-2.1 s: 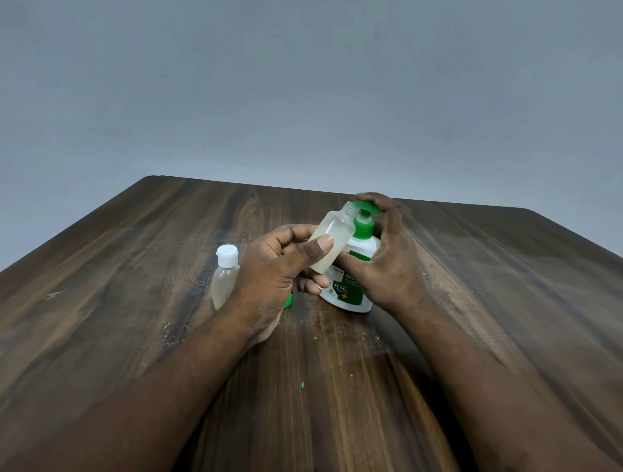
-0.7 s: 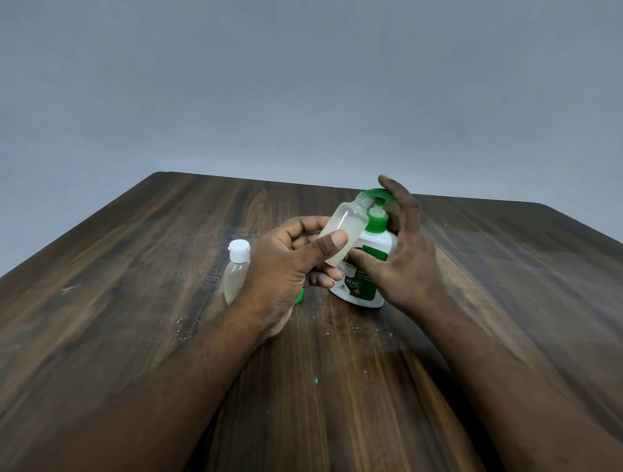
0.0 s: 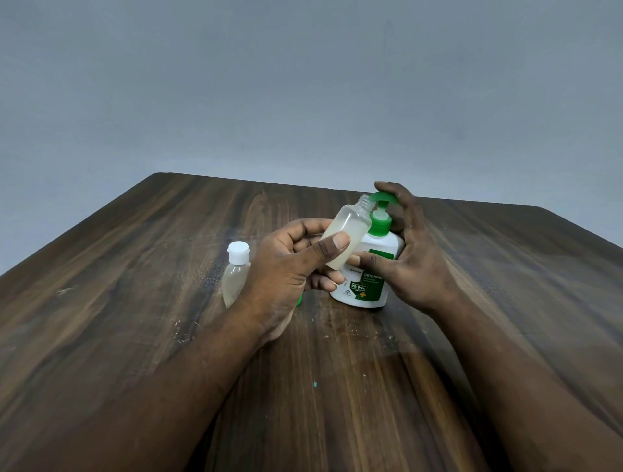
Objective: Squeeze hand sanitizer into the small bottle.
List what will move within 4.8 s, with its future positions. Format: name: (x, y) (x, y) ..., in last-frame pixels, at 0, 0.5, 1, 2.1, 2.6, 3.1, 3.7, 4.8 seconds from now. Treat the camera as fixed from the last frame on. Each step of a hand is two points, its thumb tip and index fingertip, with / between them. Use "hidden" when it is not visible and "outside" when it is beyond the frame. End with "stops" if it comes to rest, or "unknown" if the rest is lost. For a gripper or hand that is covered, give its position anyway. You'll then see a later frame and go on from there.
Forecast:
right hand: (355, 258)/(381, 186) (353, 258)/(380, 186) (351, 255)/(380, 189) (347, 251)/(379, 188) stops

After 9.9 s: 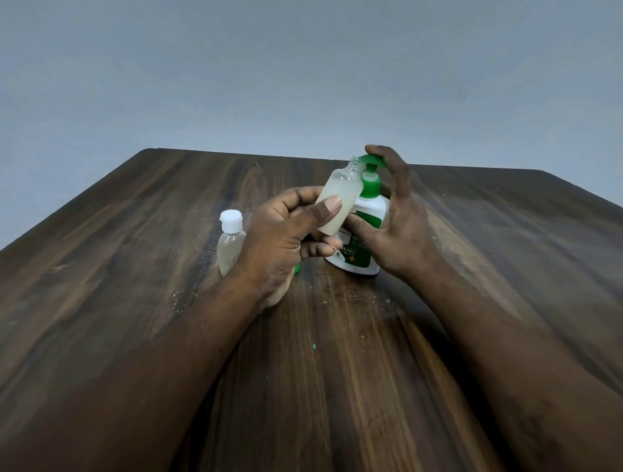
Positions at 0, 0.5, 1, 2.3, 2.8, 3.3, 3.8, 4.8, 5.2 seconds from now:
right hand: (344, 212)/(372, 150) (342, 209)/(371, 158) (340, 210)/(373, 150) (338, 211)/(372, 148) (340, 212)/(370, 154) (338, 214)/(369, 150) (338, 214)/(369, 148) (339, 215)/(370, 145) (334, 220)/(370, 146)

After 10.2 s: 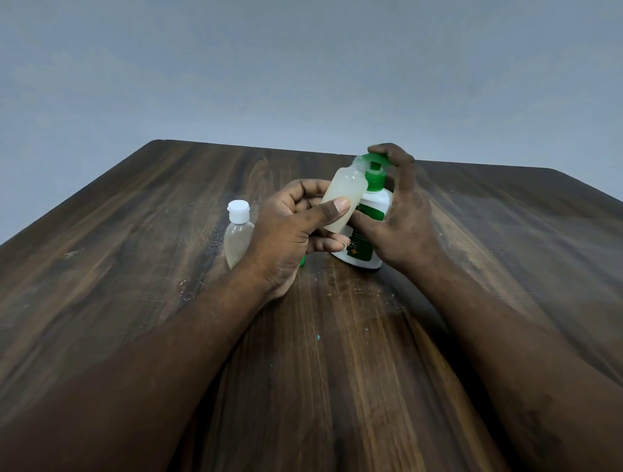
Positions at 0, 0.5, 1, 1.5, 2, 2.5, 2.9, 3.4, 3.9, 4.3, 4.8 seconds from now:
right hand: (343, 207)/(375, 152) (344, 209)/(378, 145) (342, 209)/(380, 142) (342, 210)/(380, 143) (343, 209)/(379, 147) (343, 209)/(379, 151) (346, 208)/(379, 152) (341, 208)/(379, 144) stops

